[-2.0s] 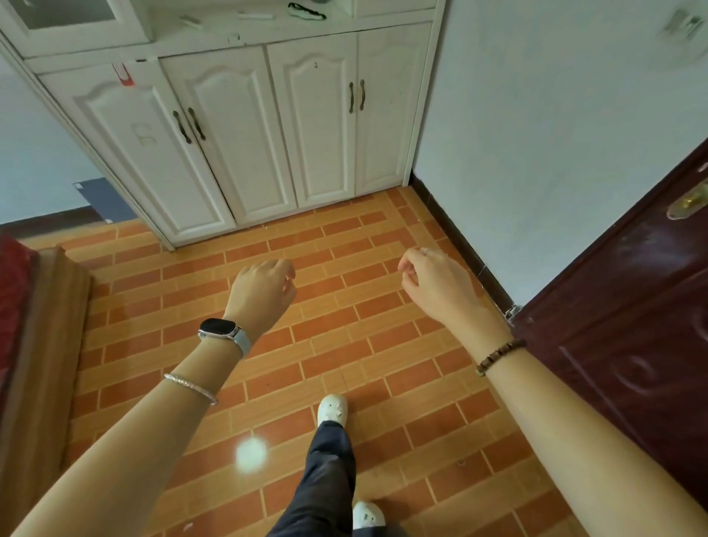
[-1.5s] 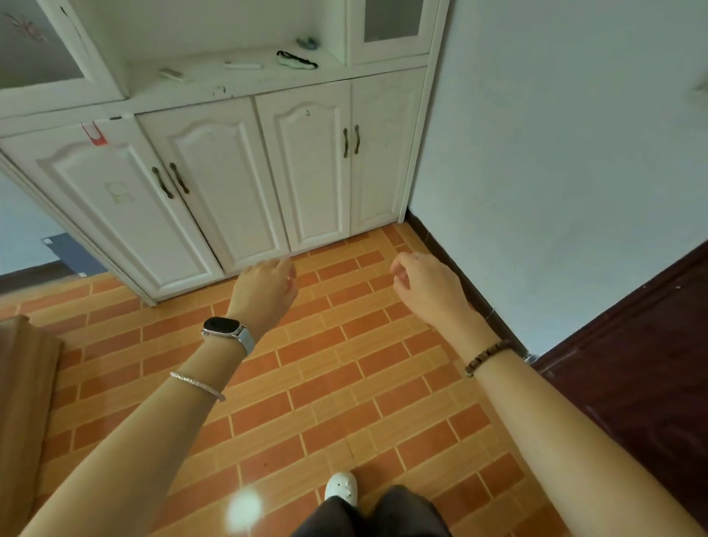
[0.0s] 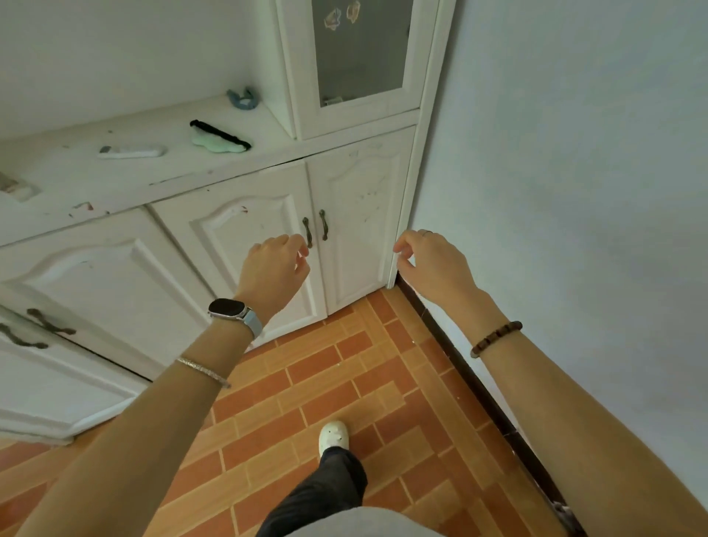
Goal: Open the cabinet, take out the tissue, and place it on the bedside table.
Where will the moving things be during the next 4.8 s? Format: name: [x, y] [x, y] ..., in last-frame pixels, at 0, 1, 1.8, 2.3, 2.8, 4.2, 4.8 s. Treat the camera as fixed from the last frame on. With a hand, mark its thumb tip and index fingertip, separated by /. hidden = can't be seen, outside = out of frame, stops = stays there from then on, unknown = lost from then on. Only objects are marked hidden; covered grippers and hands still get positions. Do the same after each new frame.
white cabinet door with glass pane: [361, 58] [361, 58] [361, 58] outside outside outside outside
left hand: [300, 255]/[302, 253] [286, 55]/[289, 54] outside outside outside outside outside
right hand: [401, 253]/[398, 246] [358, 28]/[353, 23] outside outside outside outside outside

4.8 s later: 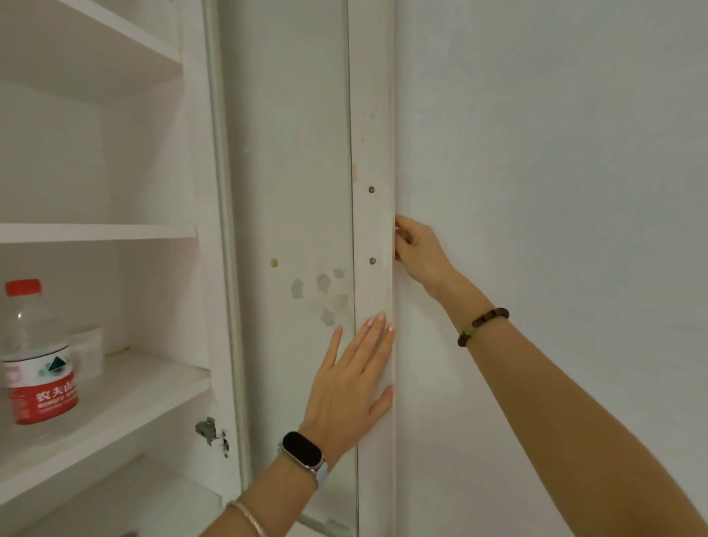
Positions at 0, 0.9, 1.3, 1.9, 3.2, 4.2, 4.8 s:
white cabinet door with glass pane: [310, 244] [277, 422] stops
left hand: [390, 382]/[386, 327] [225, 504]/[228, 481] outside outside outside outside outside
right hand: [396, 235]/[374, 223] [312, 388]/[309, 371] outside/[181, 530] outside outside outside outside

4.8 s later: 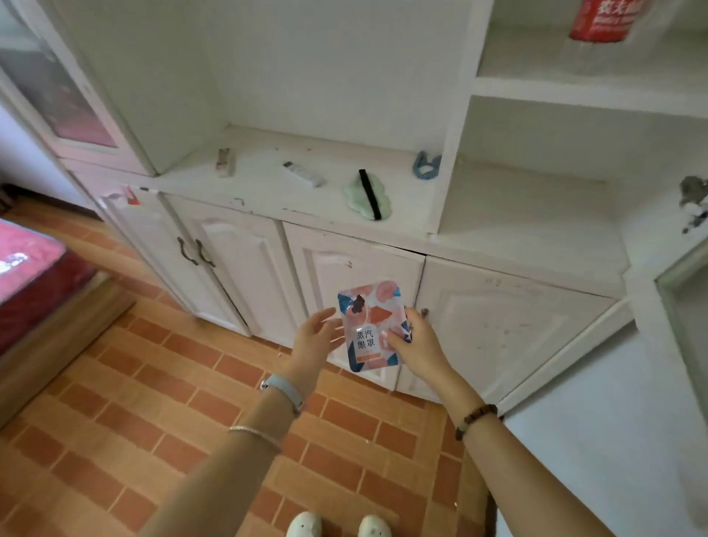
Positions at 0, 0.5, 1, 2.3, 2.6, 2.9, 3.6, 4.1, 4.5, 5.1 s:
pink and blue patterned tissue packet: [375, 326] [220, 416] outside outside outside hidden outside outside hidden outside
left hand: [333, 325]/[336, 314] [151, 417]/[170, 403] outside unknown
right hand: [385, 329]/[389, 316] [230, 416]/[232, 397] outside outside outside unknown

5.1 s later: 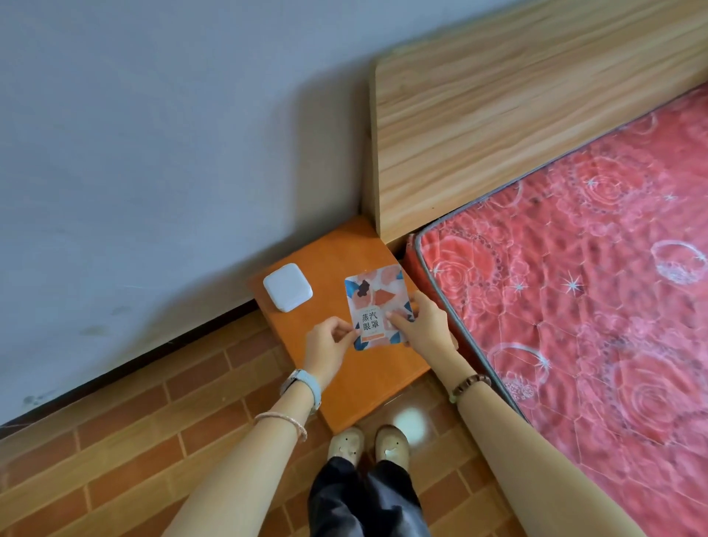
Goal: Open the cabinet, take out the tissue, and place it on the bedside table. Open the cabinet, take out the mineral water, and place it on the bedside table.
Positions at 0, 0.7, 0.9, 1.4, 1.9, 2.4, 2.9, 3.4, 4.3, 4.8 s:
pink and blue patterned tissue packet: [379, 307] [380, 296] [376, 295] [364, 264] [363, 264] [363, 264] [363, 264] [363, 264] [363, 264] hidden
left hand: [358, 331]/[354, 334] [372, 311]/[367, 315] [370, 308]/[364, 312] [360, 279]/[355, 282] [357, 279]/[346, 275] [345, 305]/[340, 297] [319, 309]/[317, 299] [378, 351]/[386, 341] outside unknown
right hand: [393, 311]/[399, 305] [403, 295]/[403, 295] [406, 300]/[401, 292] [399, 272]/[388, 265] [400, 268]/[396, 259] [437, 288]/[432, 284] [452, 322]/[447, 315] [502, 501]/[504, 481] outside unknown

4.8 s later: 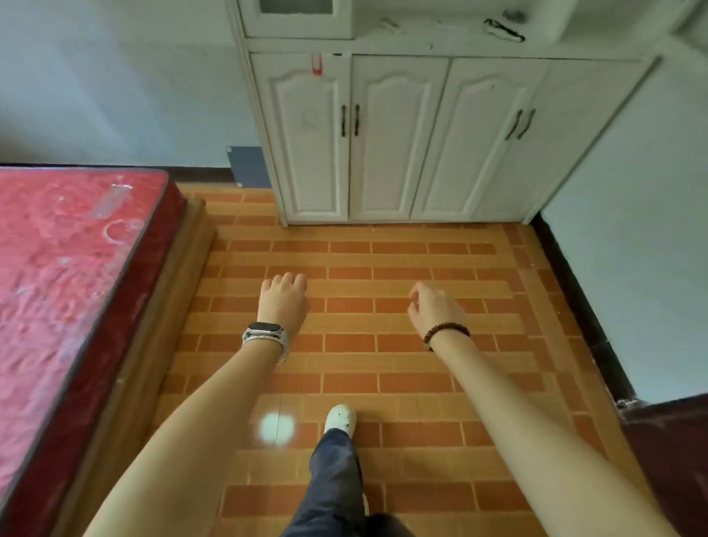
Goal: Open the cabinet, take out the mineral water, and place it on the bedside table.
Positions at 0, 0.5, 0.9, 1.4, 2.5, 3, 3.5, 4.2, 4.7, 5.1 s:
left hand: [296, 295]/[298, 290] [415, 217]/[415, 214] [467, 195]/[467, 194] [527, 174]/[525, 172] [549, 92]/[549, 94] [580, 49]/[583, 48] outside outside outside outside
right hand: [415, 300]/[412, 296] [514, 254]/[514, 249] [558, 231]/[560, 228] [614, 199]/[610, 200] [626, 110]/[620, 112] [640, 53]/[635, 54] outside outside outside outside

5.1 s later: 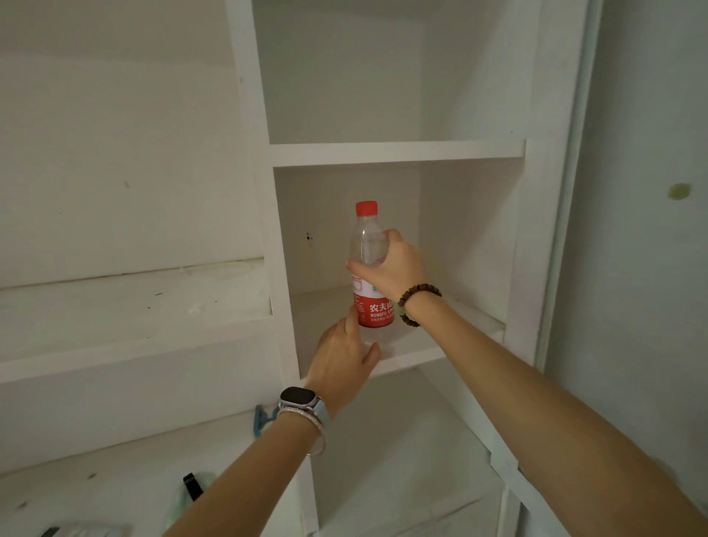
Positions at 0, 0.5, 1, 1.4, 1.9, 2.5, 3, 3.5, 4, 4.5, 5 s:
water bottle with red cap and label: [372, 272] [363, 278] [248, 380] outside hidden hidden hidden hidden hidden hidden hidden
left hand: [379, 340]/[361, 302] [384, 387]/[362, 330] outside/[254, 518] unknown
right hand: [346, 261]/[372, 245] [344, 273]/[374, 246] [204, 430]/[245, 355] unknown

